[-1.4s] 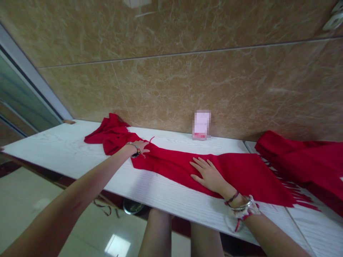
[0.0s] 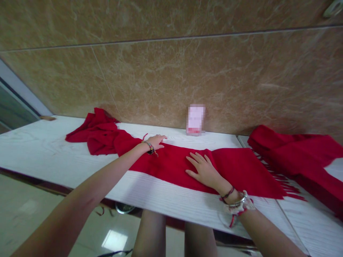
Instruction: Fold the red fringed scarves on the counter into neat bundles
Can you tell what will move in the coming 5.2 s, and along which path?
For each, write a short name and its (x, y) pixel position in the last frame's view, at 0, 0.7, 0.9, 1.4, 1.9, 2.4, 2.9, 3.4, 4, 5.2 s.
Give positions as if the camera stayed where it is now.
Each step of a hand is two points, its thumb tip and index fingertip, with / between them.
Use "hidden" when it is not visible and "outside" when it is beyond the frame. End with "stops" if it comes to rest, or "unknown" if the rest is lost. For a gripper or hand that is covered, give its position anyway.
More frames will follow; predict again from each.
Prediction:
red fringed scarf: (173, 165) (172, 164) (172, 165) (170, 165) (173, 161) (173, 166) (178, 167) (181, 163) (182, 167) (174, 176)
left hand: (162, 147)/(165, 142) (157, 148)/(163, 139) (159, 162)/(164, 151) (157, 179)/(164, 167) (157, 168)/(163, 169) (155, 175)/(163, 176) (164, 181)/(169, 177) (172, 174)/(175, 179) (162, 178)/(179, 181) (201, 177)/(198, 157)

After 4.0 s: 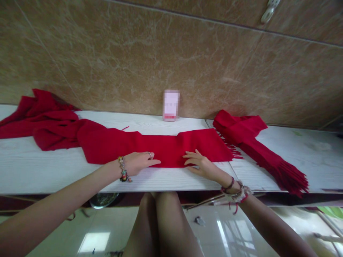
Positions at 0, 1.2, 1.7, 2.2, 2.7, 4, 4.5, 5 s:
red fringed scarf: (161, 149) (154, 159) (158, 151) (157, 152) (149, 152) stops
left hand: (142, 162)/(159, 163) (178, 155)/(175, 140) (166, 169)/(171, 146) (163, 163)/(162, 142) (130, 144)/(131, 133) (125, 140)/(122, 136) (112, 139)/(103, 136) (100, 128)/(93, 129)
right hand: (188, 167)/(184, 167) (192, 164)/(183, 151) (191, 167)/(184, 151) (166, 154)/(169, 140) unknown

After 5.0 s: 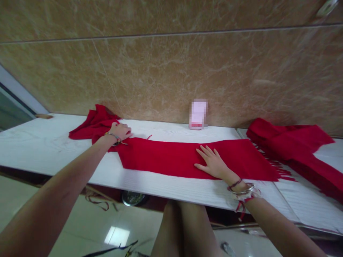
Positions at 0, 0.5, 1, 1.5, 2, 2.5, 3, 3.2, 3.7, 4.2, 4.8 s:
red fringed scarf: (174, 158) (175, 159) (176, 159) (176, 158) (178, 161) (178, 161) (177, 160) (177, 161) (179, 160) (181, 161) (177, 158)
left hand: (137, 135)/(131, 135) (161, 171)/(168, 155) (165, 169)/(173, 162) (168, 172)/(172, 170) (166, 174)/(168, 175) (172, 169)/(174, 168) (174, 169)/(171, 152) (177, 157)/(173, 145) (177, 160)/(174, 145) unknown
right hand: (194, 165)/(196, 150) (193, 173)/(184, 168) (188, 178)/(184, 175) (191, 172)/(182, 169) (193, 174)/(189, 177) (191, 175)/(188, 177) (185, 179)/(187, 155) (181, 166)/(185, 147) (198, 155)/(199, 146) (202, 160)/(202, 150) (184, 174)/(179, 171)

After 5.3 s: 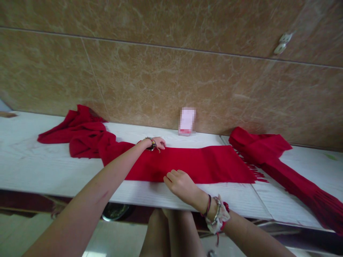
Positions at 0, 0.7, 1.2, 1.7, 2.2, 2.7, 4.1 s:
red fringed scarf: (165, 163) (167, 156) (186, 155) (196, 168) (192, 168) (183, 158) (180, 160)
left hand: (164, 150)/(165, 150) (171, 138)/(171, 135) (207, 126)/(207, 123) (231, 143)/(232, 142) (226, 154)/(225, 146) (201, 169)/(214, 164) (222, 163)/(214, 150)
right hand: (167, 181)/(167, 183) (170, 175)/(167, 174) (232, 163)/(222, 158) (262, 175)/(252, 172) (251, 175)/(240, 169) (250, 175)/(239, 169) unknown

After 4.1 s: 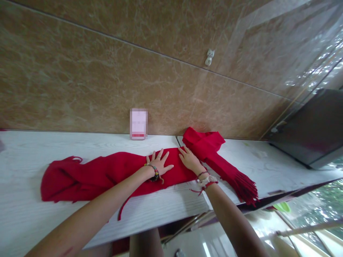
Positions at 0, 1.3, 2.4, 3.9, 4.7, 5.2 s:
red fringed scarf: (129, 170) (130, 174) (121, 168) (127, 180) (131, 182) (125, 167)
left hand: (172, 165)/(167, 152) (145, 151)/(141, 151) (152, 178)/(163, 170) (159, 154)/(159, 157) (165, 157)/(166, 147) (163, 197)/(167, 172)

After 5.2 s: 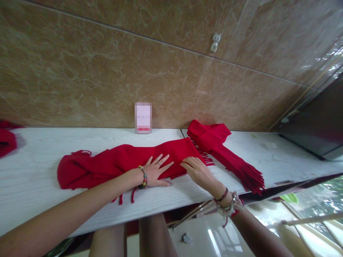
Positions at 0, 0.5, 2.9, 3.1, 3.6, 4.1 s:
red fringed scarf: (133, 159) (129, 160) (131, 160) (132, 160) (137, 166) (131, 169)
left hand: (170, 186)/(173, 163) (175, 156)/(172, 146) unknown
right hand: (184, 168)/(180, 167) (185, 155)/(180, 150) (180, 150)/(180, 145) (177, 150)/(177, 143) (175, 155)/(173, 147) (132, 161)/(130, 149)

